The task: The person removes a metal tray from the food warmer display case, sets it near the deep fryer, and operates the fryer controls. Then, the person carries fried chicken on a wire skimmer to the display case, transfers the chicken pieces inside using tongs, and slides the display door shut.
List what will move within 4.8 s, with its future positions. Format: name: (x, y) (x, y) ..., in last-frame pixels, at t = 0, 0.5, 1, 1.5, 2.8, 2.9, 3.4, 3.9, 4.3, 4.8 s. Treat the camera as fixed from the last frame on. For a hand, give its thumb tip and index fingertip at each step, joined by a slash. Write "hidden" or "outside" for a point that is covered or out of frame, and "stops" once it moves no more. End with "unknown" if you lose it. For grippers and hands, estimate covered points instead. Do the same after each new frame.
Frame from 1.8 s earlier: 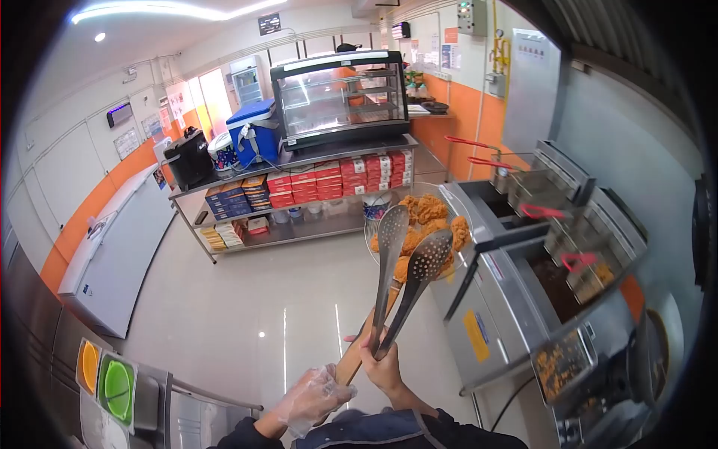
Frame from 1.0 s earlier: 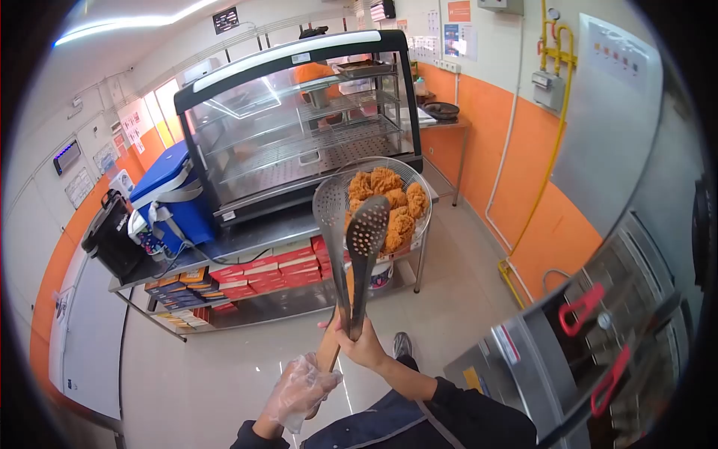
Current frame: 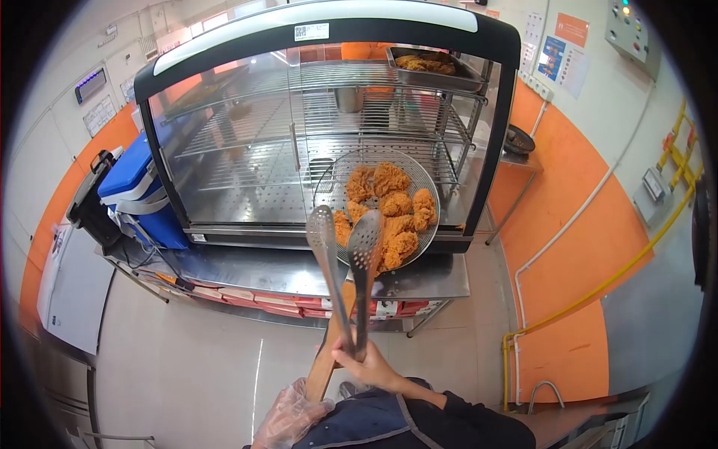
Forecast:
perforated metal tongs: (350, 281) (473, 220) (442, 248) (436, 246) (460, 178) (458, 177) (438, 164) (446, 163) (461, 252) (454, 251)
fried chicken piece: (369, 267) (363, 253) (367, 254) stops
left hand: (327, 417)/(333, 403) (331, 406)/(330, 394) (335, 410)/(332, 395) (334, 414)/(330, 403) (329, 426)/(339, 405) (326, 425)/(342, 405) (326, 424)/(344, 404) (330, 425)/(343, 410) (343, 411)/(335, 402) (352, 398)/(333, 399)
right hand: (338, 353)/(338, 341) (490, 258)/(501, 241) (453, 294)/(467, 272) (438, 293)/(456, 273) (498, 156)/(496, 153) (495, 153)/(493, 150) (481, 138)/(484, 137) (491, 190)/(497, 170) (479, 295)/(493, 269) (476, 292)/(485, 265)

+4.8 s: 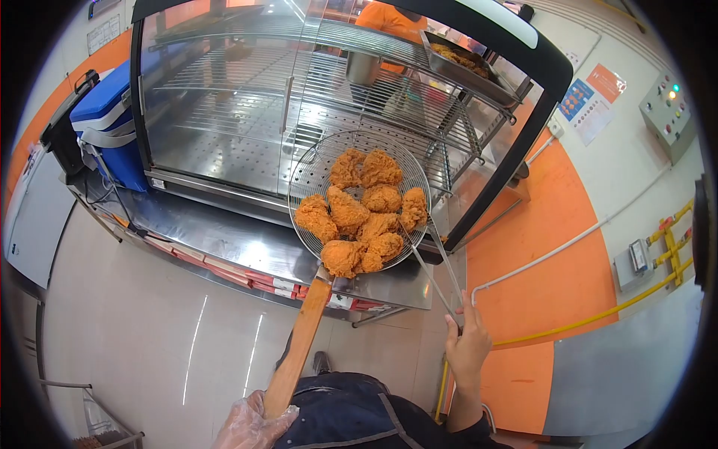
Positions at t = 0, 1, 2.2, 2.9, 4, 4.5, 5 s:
perforated metal tongs: (436, 269) (446, 255) (429, 264) (437, 267) (490, 172) (480, 139) (481, 148)
fried chicken piece: (414, 208) (413, 204) (416, 215) (413, 218) (458, 123) (462, 118) (455, 120)
left hand: (299, 418)/(277, 412) (294, 419)/(289, 402) (312, 414)/(283, 413) (315, 427)/(288, 416) (308, 418)/(284, 418) stops
right hand: (449, 320)/(466, 294) (452, 299)/(458, 286) (429, 314)/(447, 295) (440, 313)/(453, 294) (497, 228)/(508, 205) (494, 188)/(502, 163) (504, 194)/(505, 168)

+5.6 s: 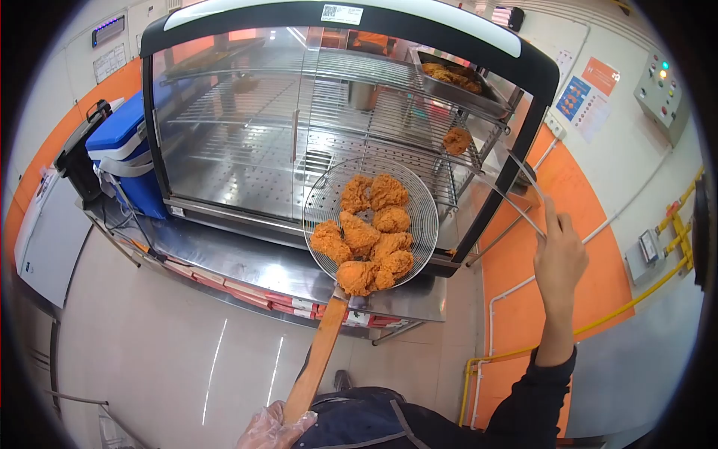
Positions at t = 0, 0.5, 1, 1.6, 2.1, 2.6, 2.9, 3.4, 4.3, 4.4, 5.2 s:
perforated metal tongs: (516, 191) (452, 221) (430, 200) (450, 211) (481, 239) (446, 187) (447, 169) (445, 184) (382, 216) (386, 215) (448, 187)
fried chicken piece: (388, 191) (380, 192) (379, 190) (393, 175) (449, 187) (426, 155) (430, 149) stops
fried chicken piece: (356, 194) (353, 196) (350, 194) (357, 191) (361, 193) (361, 193) (358, 192) (358, 193) (363, 190) (364, 188) (401, 155)
left hand: (315, 429)/(291, 416) (318, 419)/(295, 419) (318, 418)/(302, 420) (318, 414)/(296, 418) (319, 414)/(294, 420) (320, 413)/(295, 416) (318, 414)/(296, 416) (320, 414)/(294, 420) (308, 430)/(324, 416) (303, 430)/(322, 417) (298, 434)/(318, 415)
right hand: (543, 234)/(547, 205) (482, 248)/(482, 233) (468, 215)/(465, 198) (482, 241)/(480, 229) (496, 265)/(489, 267) (454, 206)/(452, 212) (449, 179)/(447, 183) (454, 189)/(450, 199) (404, 232)/(420, 241) (407, 231)/(419, 238) (492, 224)/(484, 218)

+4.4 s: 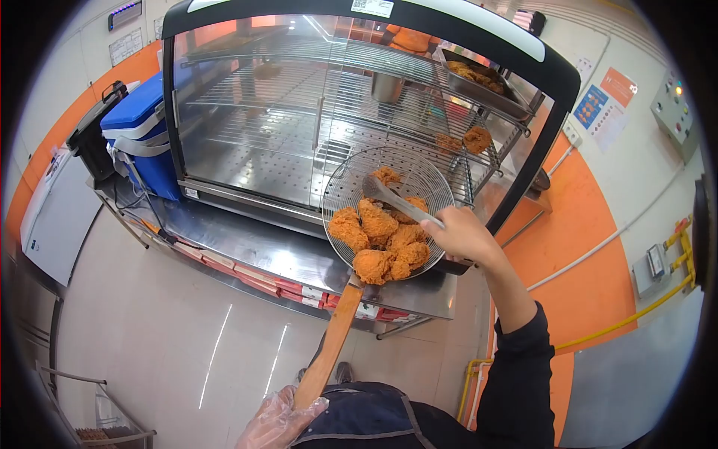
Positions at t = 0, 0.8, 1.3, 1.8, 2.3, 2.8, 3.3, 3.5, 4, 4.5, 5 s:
perforated metal tongs: (406, 207) (470, 183) (491, 143) (505, 159) (475, 228) (447, 215) (462, 222) (454, 221) (465, 221) (489, 171) (457, 132)
fried chicken piece: (385, 180) (423, 149) (450, 129) (447, 123) stops
fried chicken piece: (414, 207) (406, 210) (405, 210) (404, 209) (409, 210) (405, 207) (404, 206) (405, 207) (420, 192) (437, 123) (417, 107)
left hand: (309, 418)/(330, 406) (302, 422)/(325, 404) (319, 415)/(321, 401) (323, 405)/(310, 404) (326, 409)/(302, 404) (331, 404)/(308, 407) (330, 414)/(309, 404) (323, 416)/(316, 398) (314, 417)/(326, 402) (331, 408)/(312, 402) (329, 412)/(317, 401)
right hand: (427, 224)/(438, 232) (511, 223)/(502, 217) (519, 158)/(525, 171) (537, 179)/(538, 193) (513, 249)/(514, 258) (480, 227)/(487, 234) (493, 239)/(494, 248) (488, 237)/(486, 242) (493, 248)/(487, 247) (518, 194)/(514, 210) (474, 141)/(473, 151)

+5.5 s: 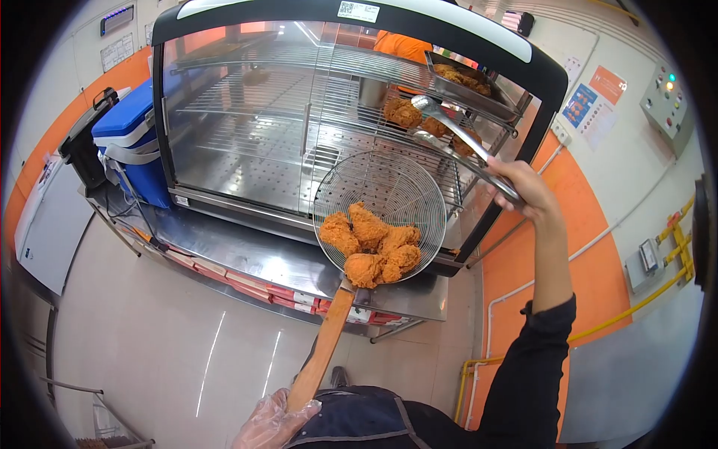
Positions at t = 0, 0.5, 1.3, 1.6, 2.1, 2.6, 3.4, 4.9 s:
perforated metal tongs: (466, 149) (477, 159) (434, 122) (435, 120) (424, 101) (443, 126) (448, 146) (475, 169)
fried chicken piece: (435, 126) (435, 126) (435, 126) (435, 126) (435, 126) (435, 126) (445, 127) (437, 108)
fried chicken piece: (402, 112) (402, 112) (402, 104) (406, 98) hidden hidden (415, 101) (415, 101)
left hand: (326, 406)/(306, 408) (325, 410)/(304, 407) (324, 407)/(302, 412) (318, 411)/(301, 408) (319, 424)/(298, 407) (321, 407)/(300, 413) (322, 410)/(300, 412) (311, 402)/(297, 402)
right hand: (490, 158)/(492, 183) (503, 201)/(516, 177) (468, 144)/(475, 132) (464, 143)/(473, 137) (446, 116)/(450, 115) (463, 158)/(481, 149) (452, 187)/(462, 177) (478, 201)/(493, 199)

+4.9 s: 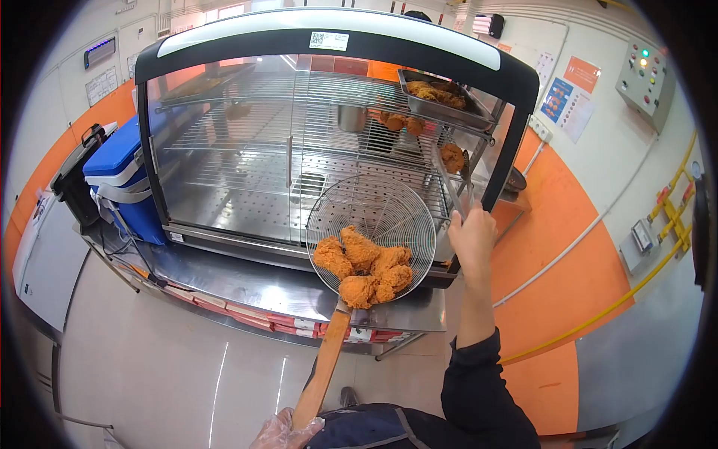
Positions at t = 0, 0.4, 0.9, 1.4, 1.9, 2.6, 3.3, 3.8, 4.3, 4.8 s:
perforated metal tongs: (454, 183) (458, 165) (456, 173) (456, 146) (462, 168) (457, 300) (439, 294) (440, 318) (453, 310) (465, 191)
fried chicken piece: (452, 157) (449, 147) (449, 153) (451, 135) (438, 133) (438, 133) (438, 133) (438, 133) (438, 133) hidden
fried chicken piece: (394, 281) (394, 281) (395, 279) (395, 280) (394, 279) (387, 281) (385, 289) (398, 291) (420, 276) (432, 141)
right hand: (461, 214)/(475, 209) (466, 195)/(476, 192) (469, 203)/(478, 199) (462, 173)/(470, 171) (474, 199)/(487, 190) (505, 321)/(501, 330) (487, 306)/(493, 311) (477, 346)/(476, 343) (478, 352)/(476, 346) (488, 219)/(484, 228)

